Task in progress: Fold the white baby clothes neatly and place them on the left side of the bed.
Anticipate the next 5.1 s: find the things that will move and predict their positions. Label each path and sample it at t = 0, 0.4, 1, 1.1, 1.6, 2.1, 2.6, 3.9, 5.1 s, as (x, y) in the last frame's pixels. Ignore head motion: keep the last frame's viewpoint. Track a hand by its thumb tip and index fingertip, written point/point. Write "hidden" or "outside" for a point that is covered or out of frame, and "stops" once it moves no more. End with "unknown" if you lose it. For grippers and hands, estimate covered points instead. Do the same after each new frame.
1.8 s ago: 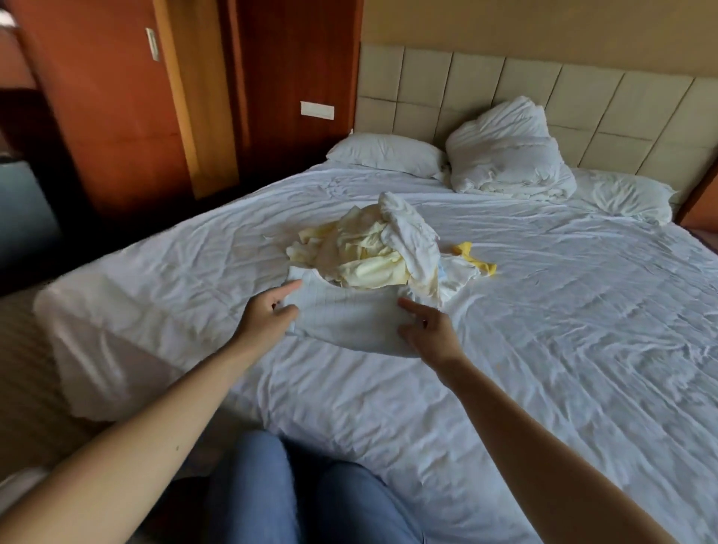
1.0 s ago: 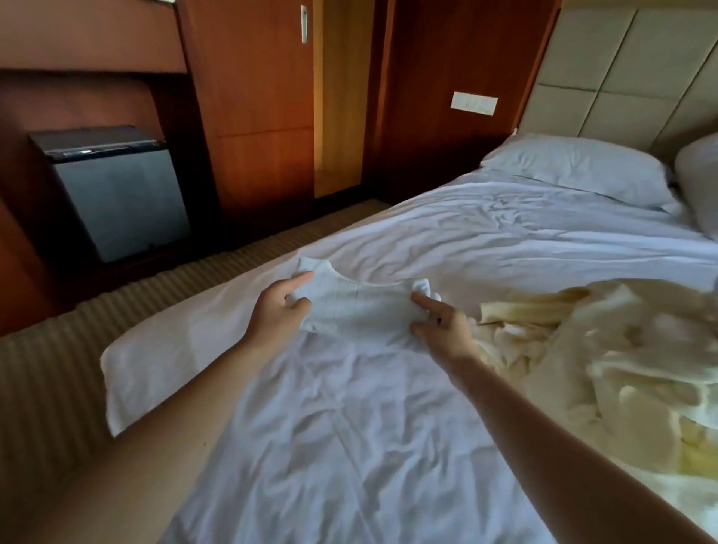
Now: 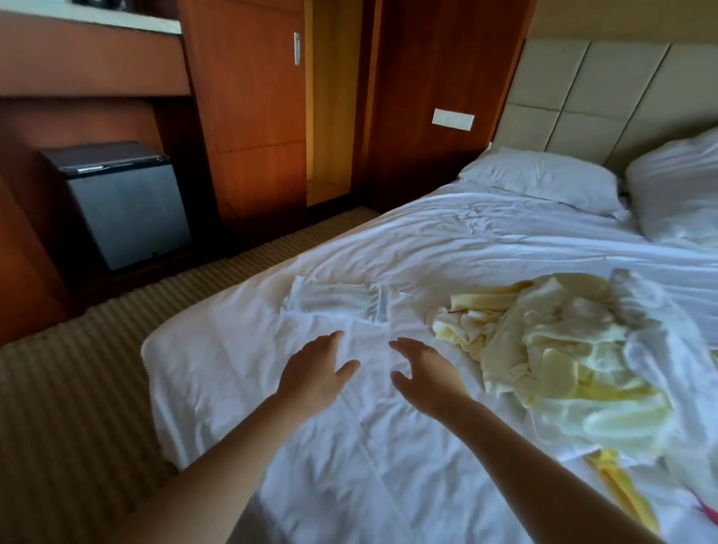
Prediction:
white baby shirt: (664, 342) (664, 342) (664, 342) (664, 342) (717, 386) outside outside outside outside
left hand: (357, 357)/(341, 326) (553, 439)/(523, 382) (698, 393)/(682, 357) (689, 379)/(671, 350) outside outside unknown
right hand: (393, 368)/(390, 335) (616, 469)/(596, 404) outside (705, 344)/(706, 310) outside outside unknown

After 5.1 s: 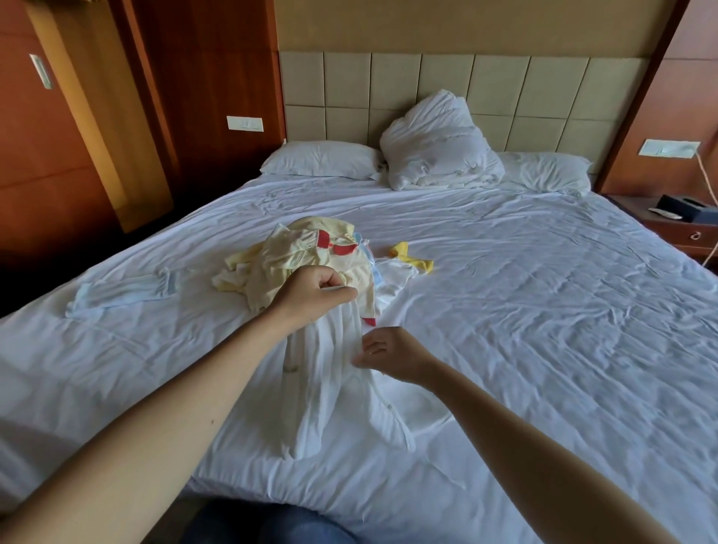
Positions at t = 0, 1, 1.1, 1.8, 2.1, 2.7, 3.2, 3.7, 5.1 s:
white baby shirt: (342, 370) (370, 346) (375, 368) (385, 436) (390, 437) (402, 434) (403, 436) (409, 404) (430, 387)
left hand: (353, 294)/(333, 301) (351, 287)/(314, 288) (354, 317)/(321, 310) (341, 394)/(341, 379) (356, 388)/(346, 388) (386, 402)/(390, 378) (396, 392)/(384, 391) (385, 341)/(382, 344) (373, 423)/(375, 422)
right hand: (356, 361)/(365, 363) (401, 315)/(406, 309) (410, 347)/(411, 336) (421, 403)/(433, 396) (421, 395)/(427, 408) (448, 380)/(442, 387) (450, 386)/(447, 395) (468, 366)/(464, 370) (493, 442)/(484, 439)

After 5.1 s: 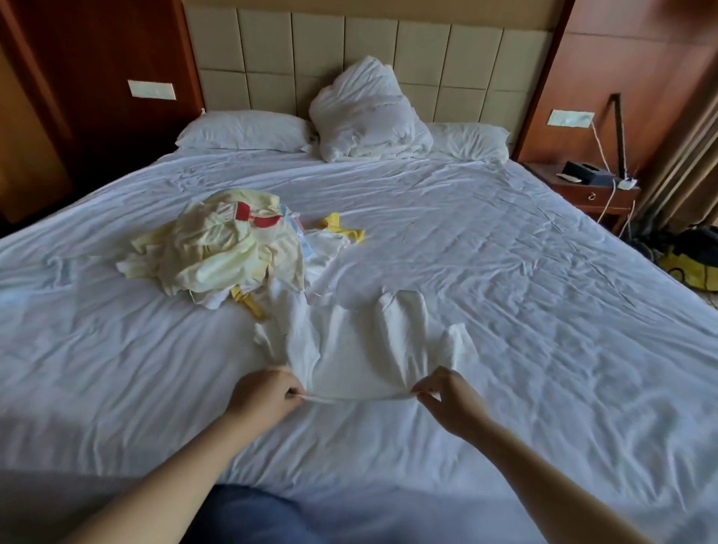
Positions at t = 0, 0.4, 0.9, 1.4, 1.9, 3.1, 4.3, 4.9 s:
white baby shirt: (359, 350) (358, 363) (367, 370) (374, 375) (375, 369) (362, 371) (365, 356) (373, 359)
left hand: (302, 393)/(304, 392) (316, 405)/(293, 416) (377, 342)/(373, 333) (388, 333)/(380, 317) (393, 330)/(381, 325) (355, 338)/(354, 325) (413, 393)/(387, 398) (412, 411)/(403, 411)
right hand: (417, 392)/(409, 391) (419, 419)/(415, 420) (408, 324)/(398, 326) (395, 310)/(381, 306) (406, 298)/(402, 297) (398, 315)/(390, 303) (431, 358)/(436, 350) (440, 350)/(448, 347)

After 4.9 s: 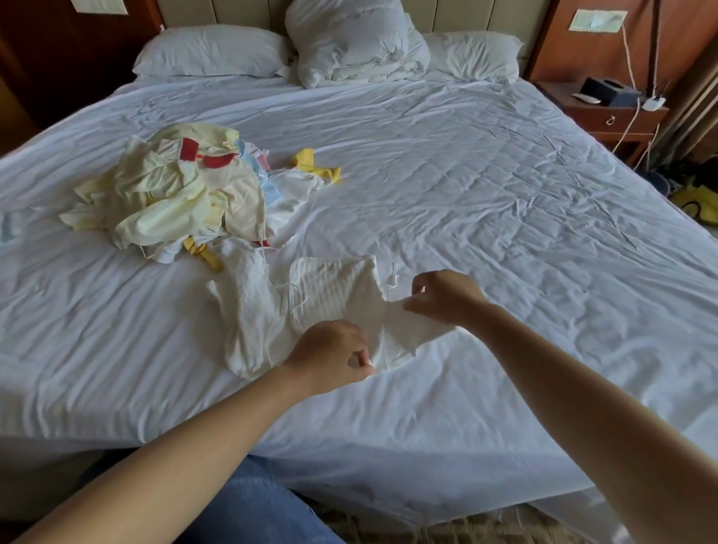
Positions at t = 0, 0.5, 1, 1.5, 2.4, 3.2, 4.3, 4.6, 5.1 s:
white baby shirt: (331, 314) (330, 317) (337, 321) (333, 320) (320, 322) (314, 325) (333, 322) stops
left hand: (369, 368)/(360, 368) (375, 389)/(373, 362) (374, 359)/(357, 362) (353, 363)/(352, 359) (250, 313)/(241, 319) (218, 303)/(217, 316) (318, 334)/(313, 332) (313, 297)/(316, 289) (319, 311)/(317, 290)
right hand: (405, 302)/(415, 299) (415, 328)/(406, 316) (407, 368)/(403, 363) (396, 351)/(390, 353) (272, 261)/(242, 259) (256, 283)/(249, 283) (373, 283)/(361, 283) (351, 253)/(341, 255) (330, 266)/(332, 263)

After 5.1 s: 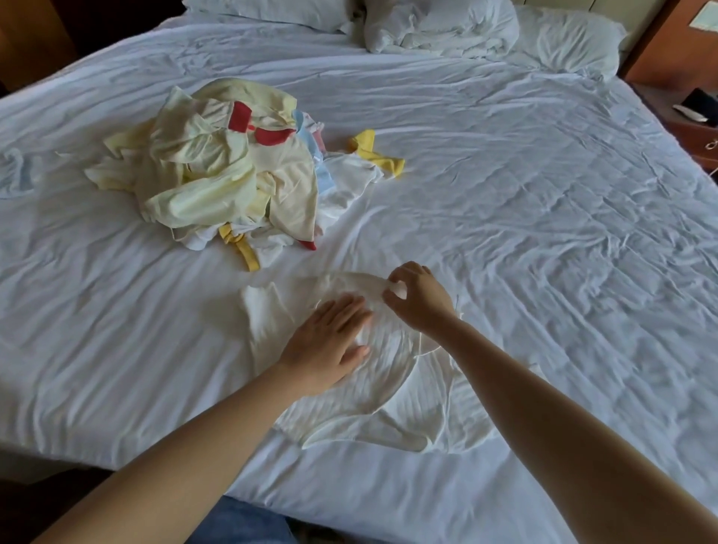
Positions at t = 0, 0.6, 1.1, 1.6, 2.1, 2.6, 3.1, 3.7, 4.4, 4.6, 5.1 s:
white baby shirt: (376, 365) (375, 364) (354, 366) (340, 366) (327, 370) (378, 383) (370, 367) (375, 368) (379, 362) (379, 364) (394, 375)
left hand: (366, 346)/(365, 314) (350, 343)/(354, 339) (260, 316)/(240, 300) (240, 313)/(223, 314) (226, 328)/(219, 335) (343, 366)/(342, 360) (324, 363)/(330, 355) (351, 407)/(353, 374) (476, 451)/(479, 387) (471, 438)/(455, 392) (454, 387)/(464, 374)
right hand: (386, 290)/(388, 285) (381, 321)/(380, 315) (289, 298)/(279, 285) (261, 293)/(250, 286) (252, 299)/(234, 293) (372, 340)/(360, 334) (412, 347)/(394, 357) (397, 397)/(391, 358) (511, 393)/(501, 363) (513, 395)/(519, 379) (508, 354)/(500, 359)

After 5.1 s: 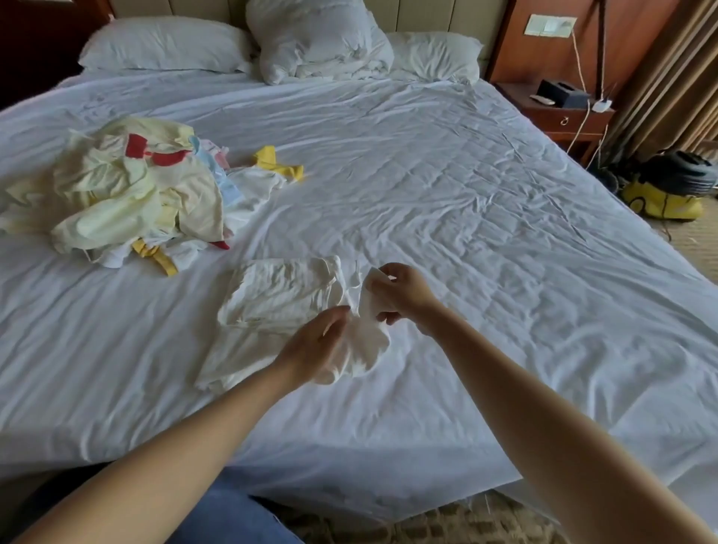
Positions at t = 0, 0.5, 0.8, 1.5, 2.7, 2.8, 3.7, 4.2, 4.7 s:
white baby shirt: (292, 320) (284, 322) (277, 320) (284, 321) (274, 329) (275, 323) (291, 309) stops
left hand: (343, 319)/(353, 310) (249, 320)/(259, 320) (248, 313)/(263, 322) (265, 361)/(273, 333) (216, 322)/(209, 335) (214, 304)/(206, 307) (259, 290)/(268, 278) (285, 317)/(287, 289) (246, 314)/(245, 296)
right hand: (373, 280)/(371, 287) (274, 306)/(283, 313) (258, 308)/(265, 320) (323, 366)/(314, 331) (339, 327)/(346, 335) (336, 305)/(338, 311) (327, 289)/(320, 267) (310, 311)/(311, 286) (330, 310)/(333, 288)

